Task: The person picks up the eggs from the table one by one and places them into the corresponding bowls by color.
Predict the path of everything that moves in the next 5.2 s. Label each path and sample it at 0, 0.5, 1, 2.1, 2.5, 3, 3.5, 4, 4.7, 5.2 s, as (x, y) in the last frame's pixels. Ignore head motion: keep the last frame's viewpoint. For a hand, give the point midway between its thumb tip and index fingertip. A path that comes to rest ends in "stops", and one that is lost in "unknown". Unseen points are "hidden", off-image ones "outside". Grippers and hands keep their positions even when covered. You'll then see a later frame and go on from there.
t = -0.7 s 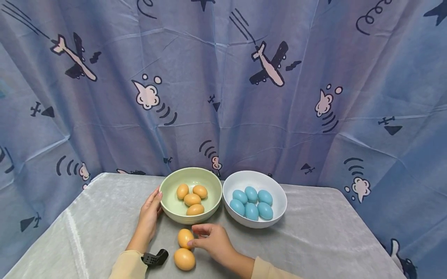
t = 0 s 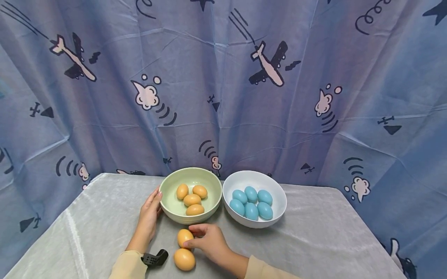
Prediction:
orange egg: (185, 239) (184, 240) (186, 237) (189, 207) (189, 200) (184, 202) (183, 206) (183, 207) (177, 203) (177, 203)
right hand: (194, 236) (191, 239) (192, 236) (197, 205) (196, 199) (191, 201) (189, 205) (190, 207) (188, 211) (192, 237)

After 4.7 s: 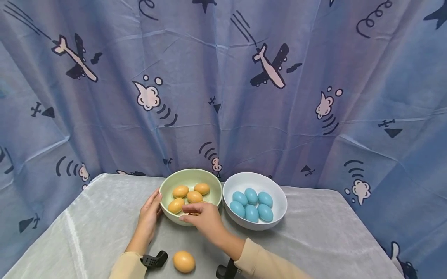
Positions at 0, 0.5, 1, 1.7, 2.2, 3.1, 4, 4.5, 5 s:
orange egg: (184, 261) (184, 261) (184, 261) (184, 261) (183, 256) (187, 214) (189, 209) (184, 211) (184, 211)
right hand: (188, 213) (192, 239) (193, 254) (191, 261) (191, 255) (196, 213) (196, 208) (199, 205) (221, 208)

